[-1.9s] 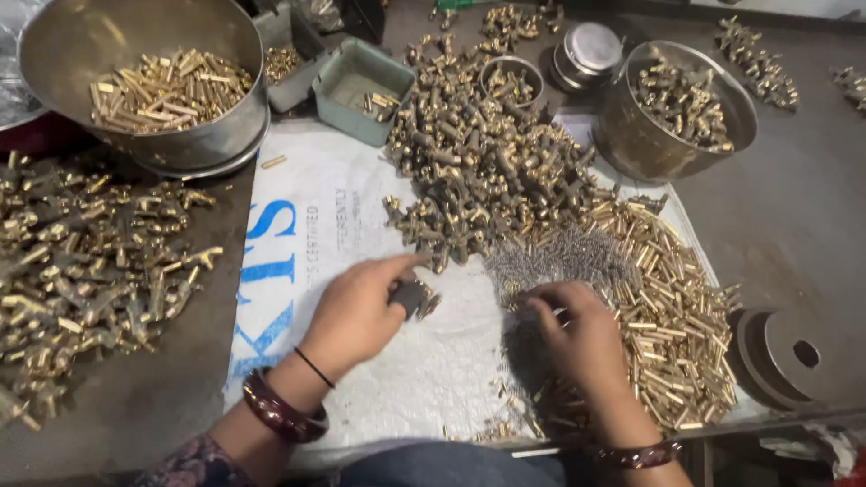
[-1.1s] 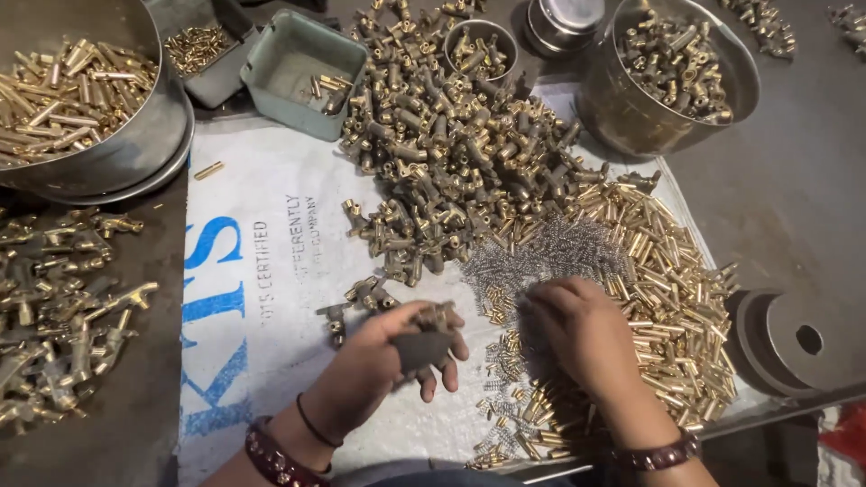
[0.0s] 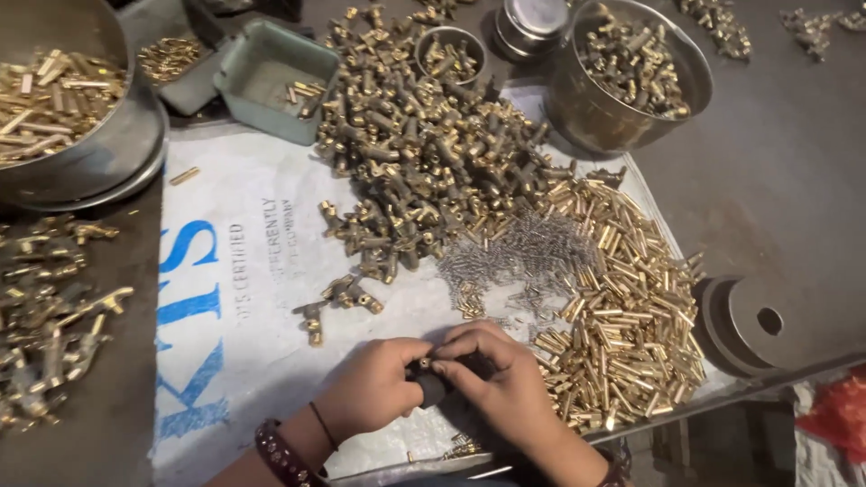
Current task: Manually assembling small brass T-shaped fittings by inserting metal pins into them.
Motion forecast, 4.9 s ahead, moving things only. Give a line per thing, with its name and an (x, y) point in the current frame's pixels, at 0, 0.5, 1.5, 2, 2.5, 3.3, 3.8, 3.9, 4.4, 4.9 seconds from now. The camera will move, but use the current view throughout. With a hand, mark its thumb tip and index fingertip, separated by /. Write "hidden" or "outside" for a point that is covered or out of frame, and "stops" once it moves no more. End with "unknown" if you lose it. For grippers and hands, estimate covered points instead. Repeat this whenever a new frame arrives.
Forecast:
brass T-shaped fitting: (424, 364) (428, 353) (440, 363) (433, 372) (384, 335) (391, 338) (396, 352) hidden hidden hidden
brass T-shaped fitting: hidden hidden hidden hidden hidden hidden hidden hidden (390, 310) (419, 342)
left hand: (422, 386)/(435, 379) (409, 383)/(450, 361) (432, 393)/(455, 372) (431, 359)/(450, 369) (389, 296)/(410, 330) (383, 295)/(403, 333) (402, 307)/(414, 340) (407, 311)/(419, 339) (405, 339)/(412, 299) (418, 367)/(445, 345)
right hand: (441, 368)/(445, 359) (572, 311)/(590, 306) (468, 343)/(462, 327) (458, 373)/(460, 335) (411, 479)/(384, 462) (415, 342)/(417, 325) (413, 352)/(419, 339) (431, 319)/(437, 306) (410, 305)/(418, 271) (499, 330)/(490, 312)

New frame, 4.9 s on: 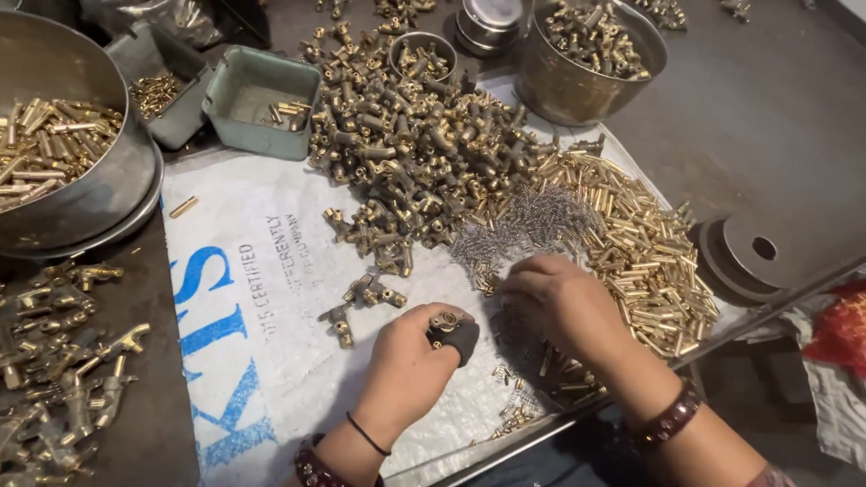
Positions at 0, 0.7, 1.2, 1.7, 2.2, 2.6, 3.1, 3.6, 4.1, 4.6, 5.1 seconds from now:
brass T-shaped fitting: (444, 323) (456, 322) (454, 343) (450, 327) (465, 343) (452, 379) (419, 341) (433, 340) (426, 342) (422, 348) (435, 349)
left hand: (449, 346)/(469, 321) (459, 351)/(476, 324) (464, 368)/(481, 346) (462, 351)/(481, 327) (478, 365)/(479, 357) (466, 362)/(479, 360) (422, 301)/(441, 324) (436, 305)/(455, 330) (419, 289)/(445, 332) (418, 293)/(437, 321) (433, 311)/(451, 340)
right hand: (518, 298)/(506, 283) (514, 300)/(506, 273) (477, 338)/(481, 323) (576, 272)/(582, 258) (492, 317)/(477, 309) (487, 339)/(472, 319) (505, 295)/(504, 283) (502, 296)/(505, 287) (504, 297)/(507, 282) (442, 330)/(440, 315) (448, 347)/(454, 334)

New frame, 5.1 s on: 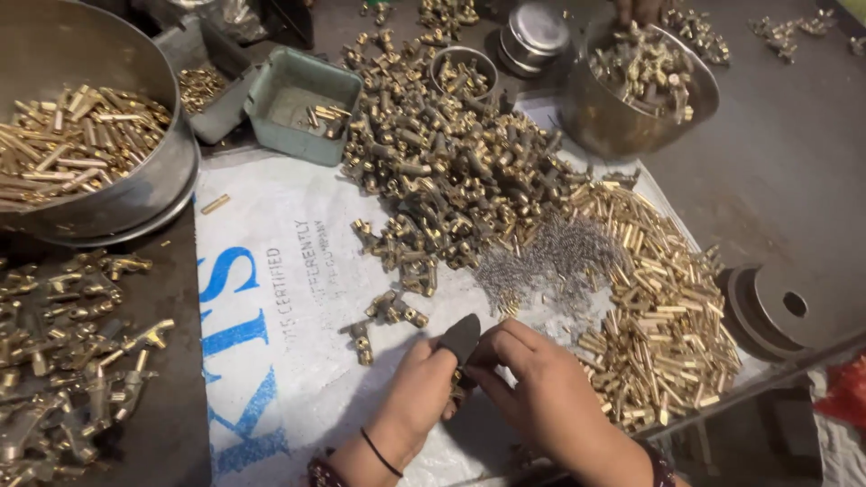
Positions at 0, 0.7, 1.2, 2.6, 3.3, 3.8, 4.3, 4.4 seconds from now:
brass T-shaped fitting: hidden (461, 298) (452, 339) (471, 354) (481, 374) (463, 391) (466, 367) (467, 374)
left hand: (461, 336)/(475, 367) (456, 359)/(463, 333) (470, 355)/(475, 346) (486, 364)/(502, 360) (489, 397)/(503, 385) (483, 351)/(497, 373) (466, 337)/(487, 368) (468, 337)/(488, 366)
right hand: (476, 378)/(484, 365) (472, 289)/(475, 277) (554, 300)/(551, 288) (591, 300)/(600, 291) (504, 355)/(506, 347) (569, 315)/(560, 298) (520, 335)/(509, 316) (520, 340)/(509, 320)

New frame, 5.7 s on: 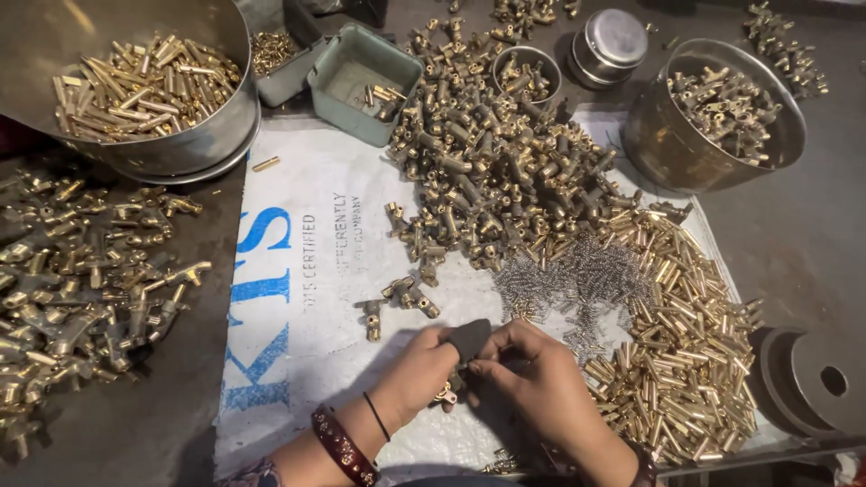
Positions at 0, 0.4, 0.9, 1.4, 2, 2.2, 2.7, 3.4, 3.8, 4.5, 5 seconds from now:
brass T-shaped fitting: (371, 317) (371, 317) (364, 302) (466, 341) (478, 358) (478, 350) (473, 353) (479, 358) (472, 372) (459, 349) (461, 345)
left hand: (473, 334)/(483, 353) (188, 280)/(174, 250) (363, 322)/(355, 306) (475, 369)/(492, 341) (475, 383)/(497, 363) (475, 372)/(504, 361) (462, 379)/(500, 360) (478, 385)/(492, 370) (478, 347)/(482, 380) (456, 304)/(474, 356) (449, 329)/(469, 339)
right hand: (481, 368)/(488, 358) (553, 358)/(550, 350) (553, 347)/(552, 337) (520, 348)/(521, 324) (538, 340)/(535, 327) (658, 307)/(667, 296) (666, 302)/(679, 300) (504, 345)/(501, 338) (521, 342)/(520, 323) (525, 356)/(533, 343) (478, 357)/(484, 345)

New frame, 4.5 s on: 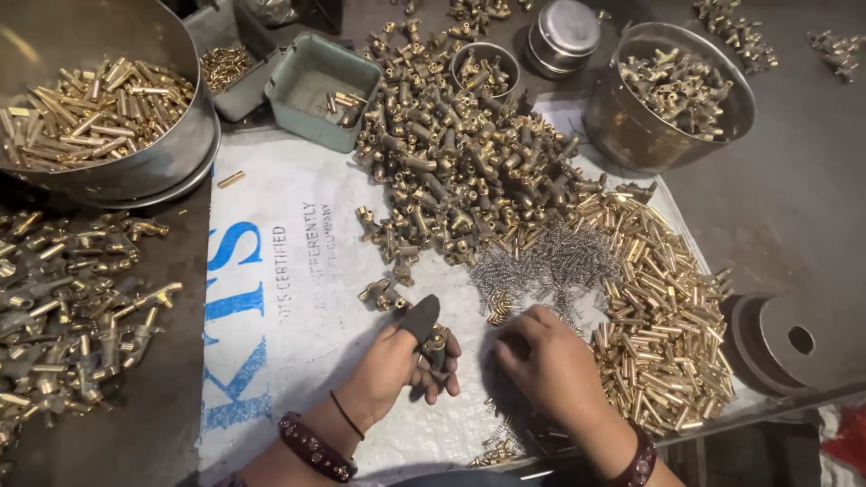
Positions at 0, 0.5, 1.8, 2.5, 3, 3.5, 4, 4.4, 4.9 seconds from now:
brass T-shaped fitting: (399, 304) (399, 304) (450, 341) (455, 343) (452, 340) (452, 343) (448, 340) (446, 356) (434, 321)
left hand: (428, 303)/(450, 353) (426, 328)/(446, 336) (466, 359)/(472, 353) (454, 370)/(475, 355) (441, 370)/(471, 353) (444, 369)/(470, 353) (449, 365)/(470, 342) (448, 381)/(468, 367) (454, 339)/(462, 324)
right hand: (501, 348)/(508, 334) (452, 353)/(457, 341) (539, 297)/(533, 283) (509, 318)/(510, 301) (538, 323)/(537, 284) (506, 335)/(498, 312) (499, 336)/(496, 320) (464, 357)/(472, 348) (624, 316)/(621, 295)

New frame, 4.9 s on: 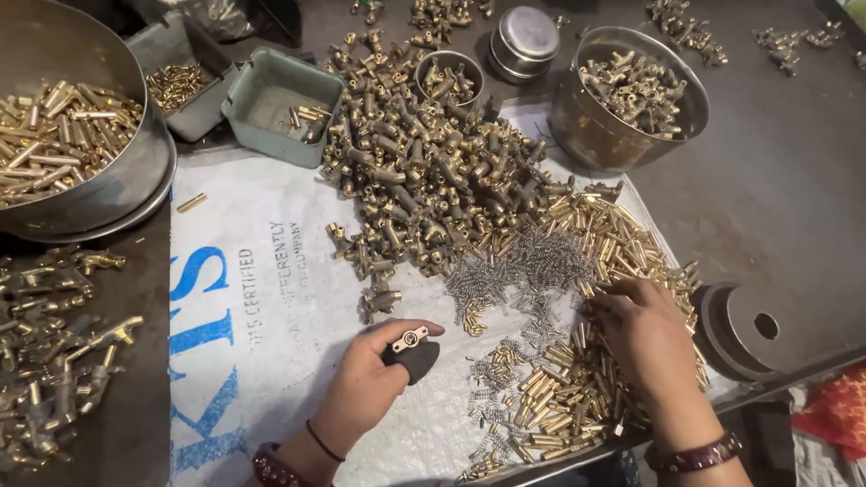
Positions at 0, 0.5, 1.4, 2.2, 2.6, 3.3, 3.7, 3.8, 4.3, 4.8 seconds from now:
brass T-shaped fitting: (410, 338) (427, 363) (409, 385) (413, 386) hidden hidden hidden hidden hidden hidden
brass T-shaped fitting: (379, 302) (379, 302) (379, 302) (379, 302) (386, 301) (417, 359) (430, 366) (436, 368) (430, 361) (430, 363)
left hand: (433, 354)/(440, 337) (425, 388)/(442, 369) (425, 349)/(439, 374) (408, 351)/(426, 366) (466, 406)/(470, 440) (423, 359)/(444, 351) (447, 384)/(453, 368) (440, 389)/(455, 370) (451, 376)/(464, 364) (443, 384)/(452, 379)
right hand: (599, 316)/(594, 295) (467, 351)/(458, 330) (476, 365)/(474, 350) (438, 377)/(439, 362) (406, 312)/(410, 290) (548, 302)/(551, 292) (550, 313)/(562, 299) (516, 323)/(510, 307) (569, 286)/(577, 275) (513, 332)/(512, 316)

